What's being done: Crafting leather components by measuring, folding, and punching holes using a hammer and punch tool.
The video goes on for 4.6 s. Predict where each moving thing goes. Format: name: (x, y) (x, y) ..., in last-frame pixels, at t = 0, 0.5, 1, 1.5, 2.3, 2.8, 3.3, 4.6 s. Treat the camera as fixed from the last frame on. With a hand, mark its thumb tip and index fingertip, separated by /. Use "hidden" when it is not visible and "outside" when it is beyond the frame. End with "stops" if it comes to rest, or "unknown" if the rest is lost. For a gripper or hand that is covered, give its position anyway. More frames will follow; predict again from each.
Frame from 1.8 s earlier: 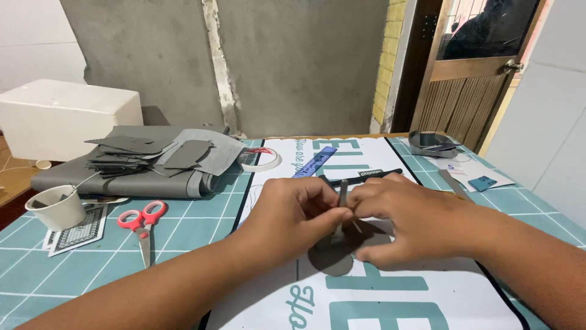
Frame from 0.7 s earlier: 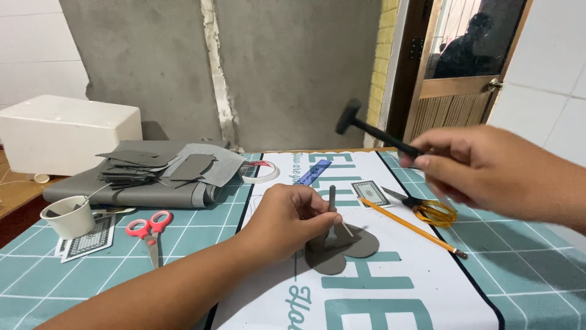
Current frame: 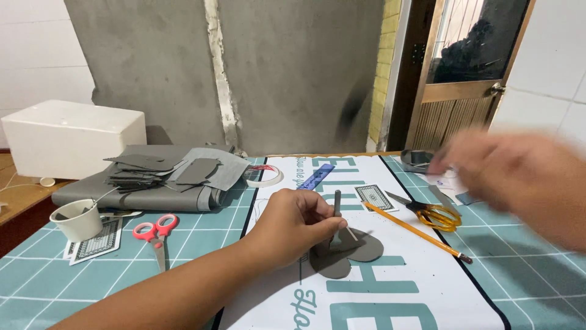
small black hammer: (385, 138) (388, 140) (382, 164) (382, 179) (377, 190) (382, 183) (383, 185) (384, 161)
right hand: (451, 163)/(438, 184) (451, 165)/(433, 192) (446, 179)/(441, 199) (461, 192)/(437, 196) (446, 203)/(447, 209) (455, 170)/(438, 193) (461, 187)/(436, 192) (469, 175)/(467, 182)

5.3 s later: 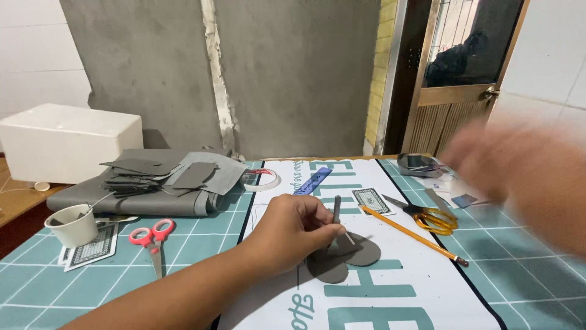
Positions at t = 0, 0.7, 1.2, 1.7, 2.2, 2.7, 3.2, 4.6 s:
small black hammer: hidden hidden (425, 61) (401, 118) (379, 172) (377, 154) (376, 167) (531, 50)
right hand: (491, 136)/(492, 157) (492, 130)/(467, 147) (490, 123)/(457, 155) (455, 181)/(454, 210) (450, 171)/(454, 210) (461, 170)/(454, 205) (468, 174)/(466, 206) (494, 141)/(479, 168)

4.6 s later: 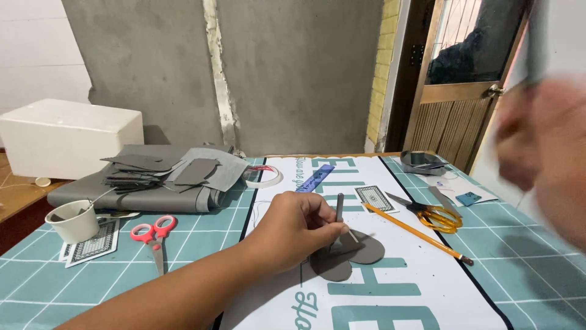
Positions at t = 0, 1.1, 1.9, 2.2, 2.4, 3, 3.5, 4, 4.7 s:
small black hammer: (537, 46) (384, 185) (468, 77) (385, 161) (378, 182) (559, 38) (523, 72) (511, 94) (383, 171)
right hand: (499, 138)/(482, 165) (456, 192)/(459, 212) (520, 105)/(494, 145) (460, 180)/(450, 213) (456, 193)/(455, 210) (512, 174)/(479, 150) (500, 161)/(473, 146) (522, 179)/(478, 164) (461, 181)/(463, 207)

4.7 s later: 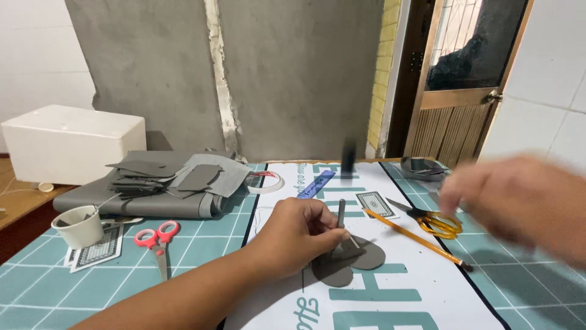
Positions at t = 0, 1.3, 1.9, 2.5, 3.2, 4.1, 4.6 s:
small black hammer: (383, 172) (386, 137) (582, 49) (381, 191) (367, 175) (372, 176) (353, 151)
metal punch tool: (341, 217) (341, 219) (340, 218) (340, 217) (339, 214) (340, 215) (307, 201)
gray rounded leather piece: (345, 258) (345, 258) (345, 258) (345, 258) (345, 258) (345, 258) (315, 239)
left hand: (345, 232)/(328, 237) (345, 233)/(327, 237) (345, 233)/(329, 238) (347, 234)/(328, 239) (345, 231)/(327, 234) (348, 231)/(331, 235) (309, 214)/(304, 214)
right hand: (459, 182)/(461, 207) (477, 156)/(469, 190) (508, 134)/(482, 157) (479, 179)/(451, 194) (366, 219)/(393, 213) (388, 215)/(390, 227) (366, 190)/(360, 202)

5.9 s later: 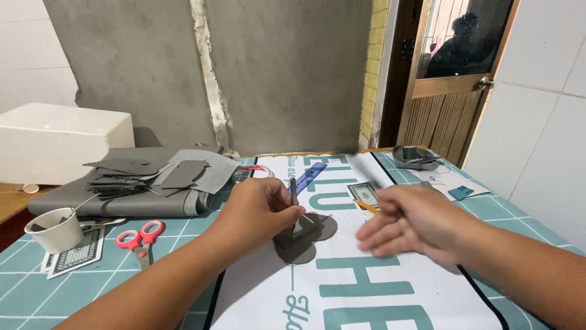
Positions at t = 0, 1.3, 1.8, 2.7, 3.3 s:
small black hammer: (366, 171) (362, 159) (370, 160) (391, 158) (401, 178)
patterned playing card: (363, 194) (367, 198) (383, 196) (413, 200) (440, 220)
orange pencil: (368, 207) (368, 207) (406, 219) (444, 229) hidden
right hand: (383, 186)/(393, 205) (371, 201)/(388, 191) (386, 200)/(397, 188) (412, 197)/(427, 176) (439, 215)/(455, 194)

